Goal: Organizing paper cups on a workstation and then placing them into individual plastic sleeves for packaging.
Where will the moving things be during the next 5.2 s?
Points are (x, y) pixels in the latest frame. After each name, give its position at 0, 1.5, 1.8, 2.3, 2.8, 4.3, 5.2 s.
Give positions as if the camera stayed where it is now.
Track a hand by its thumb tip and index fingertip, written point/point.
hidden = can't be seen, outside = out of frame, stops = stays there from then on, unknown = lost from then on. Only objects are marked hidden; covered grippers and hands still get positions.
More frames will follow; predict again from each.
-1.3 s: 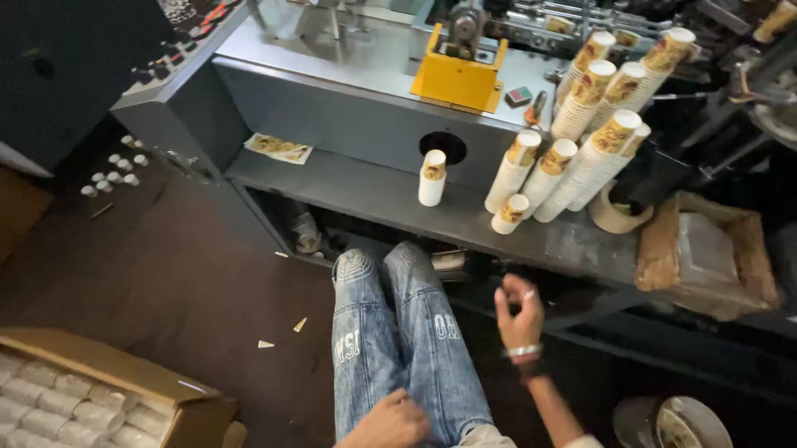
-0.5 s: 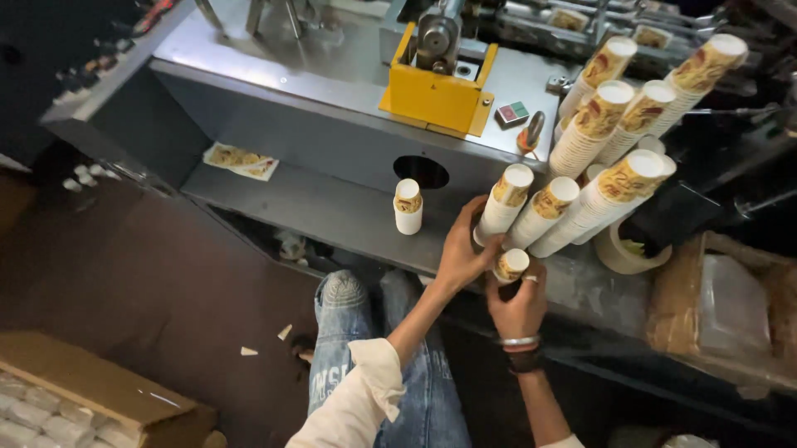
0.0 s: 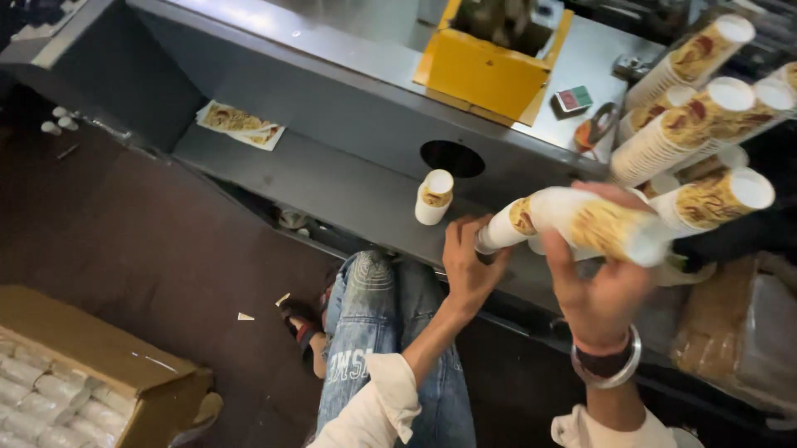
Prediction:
stack of paper cups: (504, 228) (481, 208) (481, 208) (481, 208) (481, 208) (481, 208) (461, 200)
stack of paper cups: (618, 218) (618, 218) (618, 218) (560, 235) (505, 222) (497, 206) (497, 206)
stack of paper cups: hidden hidden hidden hidden hidden (526, 244) (519, 200)
stack of paper cups: (604, 227) (547, 268) (791, 324) (696, 215) (606, 173) (591, 238) (544, 246)
left hand: (508, 245)/(488, 217) (486, 264)/(480, 243) (552, 266)/(540, 229) (552, 258)/(538, 226) (516, 243)/(488, 218) (545, 262)/(518, 236) (468, 228)/(410, 187)
right hand: (545, 229)/(590, 200) (514, 278)/(542, 267) (645, 273)/(719, 257) (595, 226)/(636, 193) (501, 234)/(518, 207) (539, 251)/(582, 220) (514, 253)/(539, 245)

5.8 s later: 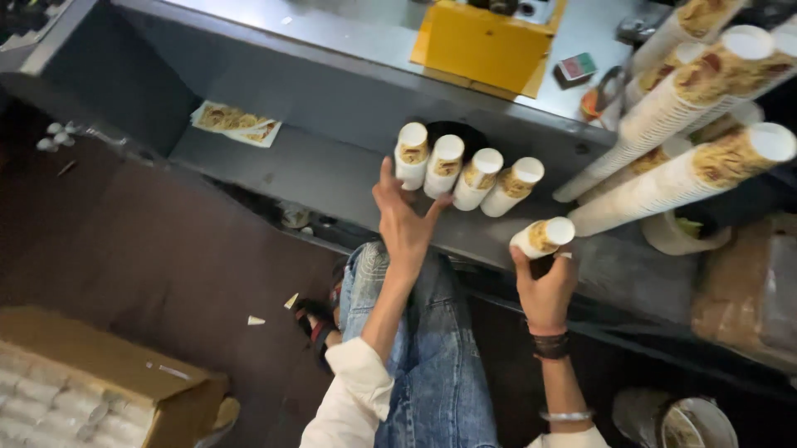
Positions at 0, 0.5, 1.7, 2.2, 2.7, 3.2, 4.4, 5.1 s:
stack of paper cups: (673, 184) (673, 184) (532, 212) (542, 211) (427, 201) (401, 192) stops
stack of paper cups: hidden hidden hidden hidden (551, 239) (530, 220) (459, 214) (424, 200)
stack of paper cups: hidden hidden hidden hidden hidden hidden (658, 207) (615, 238)
stack of paper cups: (543, 238) outside (672, 132) (720, 210) (647, 211) (597, 195) outside outside
left hand: (450, 197)/(383, 160) (488, 245)/(470, 209) (550, 226)/(522, 205) (547, 228)/(516, 211) (445, 216)/(415, 207) (543, 241)/(518, 209) (467, 232)/(436, 221) (503, 250)/(488, 233)
right hand: (509, 249)/(537, 237) (768, 188)/outside (551, 214)/(585, 188) (623, 245)/(670, 220) (563, 242)/(591, 226) (535, 231)/(561, 216) (703, 220)/outside (644, 235)/(693, 231)

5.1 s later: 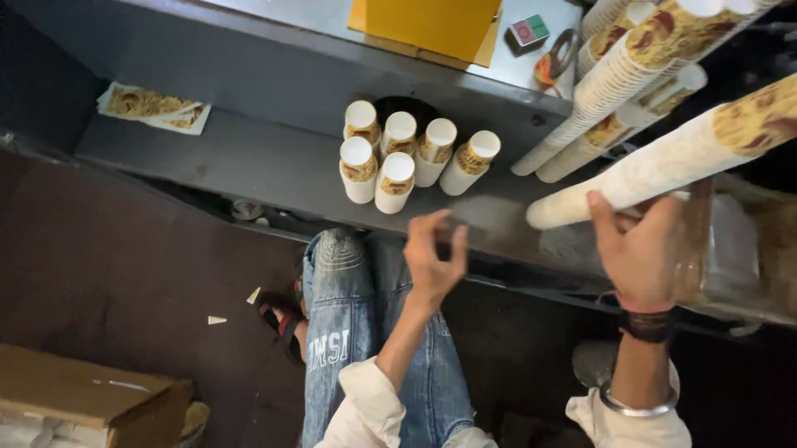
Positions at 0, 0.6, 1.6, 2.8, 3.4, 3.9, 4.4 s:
stack of paper cups: (567, 207) (479, 186) (418, 195) (400, 185) stops
stack of paper cups: hidden hidden (488, 216) (435, 209) stops
stack of paper cups: hidden hidden hidden (573, 159) (582, 169) (468, 228) (465, 220)
stack of paper cups: (741, 129) (625, 146) (548, 187) (525, 221) (687, 140) (516, 203) (585, 225)
left hand: (461, 227)/(444, 211) (499, 204)/(468, 180) (429, 219)/(397, 208) (445, 228)/(408, 219) (447, 240)/(416, 226) (478, 240)/(446, 220) (474, 236)/(437, 221)
right hand: (593, 202)/(636, 194) (496, 192)/(528, 151) (505, 213)/(559, 184) (502, 231)/(533, 215) (605, 160)/(691, 146) (466, 242)/(479, 211) (501, 232)/(577, 180)

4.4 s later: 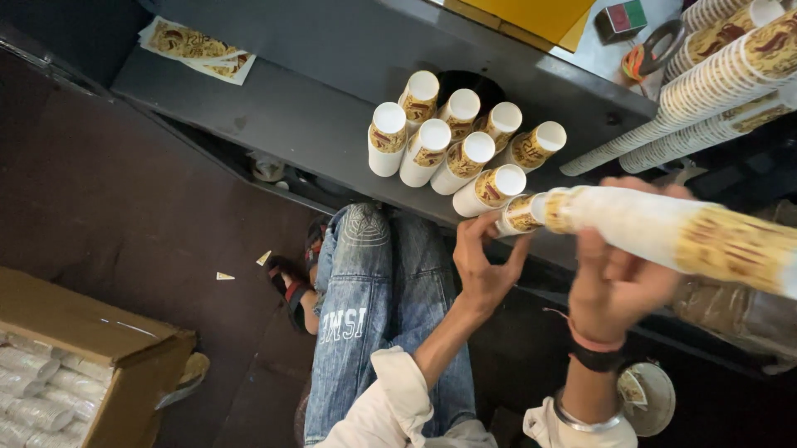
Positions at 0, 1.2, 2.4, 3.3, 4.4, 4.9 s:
stack of paper cups: (519, 215) (523, 219) (518, 235) (523, 242) (511, 224) (524, 214)
stack of paper cups: (685, 236) (602, 182) stops
left hand: (528, 233)/(495, 212) (525, 238)/(497, 214) (512, 258)/(492, 225) (379, 299)/(379, 286) (506, 277)/(494, 234) (489, 257)/(471, 215)
right hand: (580, 232)/(675, 188) (517, 232)/(547, 197) (531, 251)/(572, 223) (528, 265)/(574, 240) (523, 231)/(559, 211) (497, 235)/(526, 230)

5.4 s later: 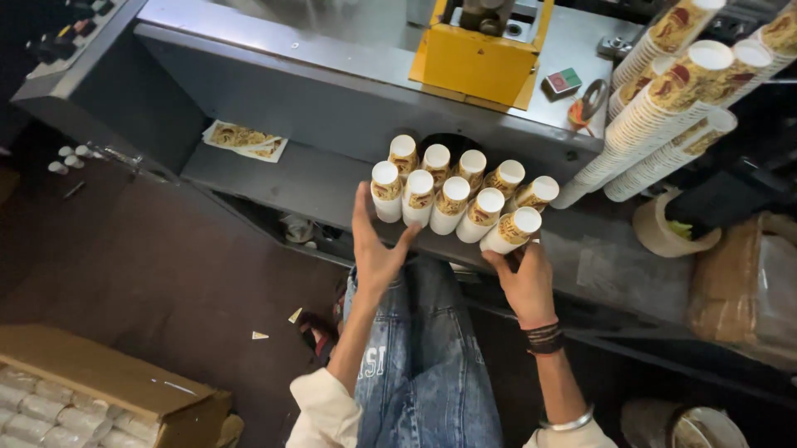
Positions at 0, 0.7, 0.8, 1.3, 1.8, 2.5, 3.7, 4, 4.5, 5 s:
stack of paper cups: hidden hidden hidden outside outside (469, 330) (551, 200) (545, 203) stops
stack of paper cups: hidden hidden hidden outside outside (528, 321) (581, 181) (578, 179) (635, 207) (528, 246)
stack of paper cups: hidden hidden hidden hidden hidden (595, 311) (621, 153) (620, 142) (737, 176) (562, 227)
left hand: (415, 225)/(359, 185) (437, 294)/(424, 283) (457, 320)/(454, 309) (449, 299)/(447, 292) (433, 304)/(432, 288) (426, 318)/(447, 315) (444, 315)/(443, 306) stops
right hand: (485, 253)/(512, 236) (589, 276)/(657, 217) (785, 243)/outside unknown

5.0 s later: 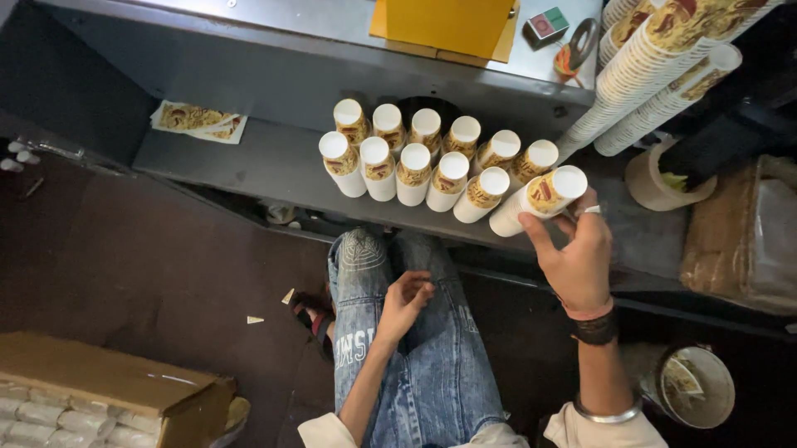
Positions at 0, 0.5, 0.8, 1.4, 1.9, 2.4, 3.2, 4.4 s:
stack of paper cups: (554, 189) (549, 189) (552, 191) (639, 186) (580, 174) stops
clear plastic sleeve: hidden hidden hidden hidden hidden (611, 256) (416, 339) (424, 421)
left hand: (431, 287)/(429, 278) (432, 287)/(430, 277) (434, 288)/(431, 278) (431, 289)/(428, 279) (430, 290)/(428, 281) (431, 294)/(429, 284) (396, 309)/(415, 319) (452, 384)/(449, 393)
right hand: (523, 216)/(551, 187) (513, 213)/(540, 188) (516, 214)/(547, 184) (577, 201)/(646, 165) (570, 219)/(623, 187) (602, 266)/(599, 265) (436, 318)/(424, 324) (458, 393)/(462, 403)

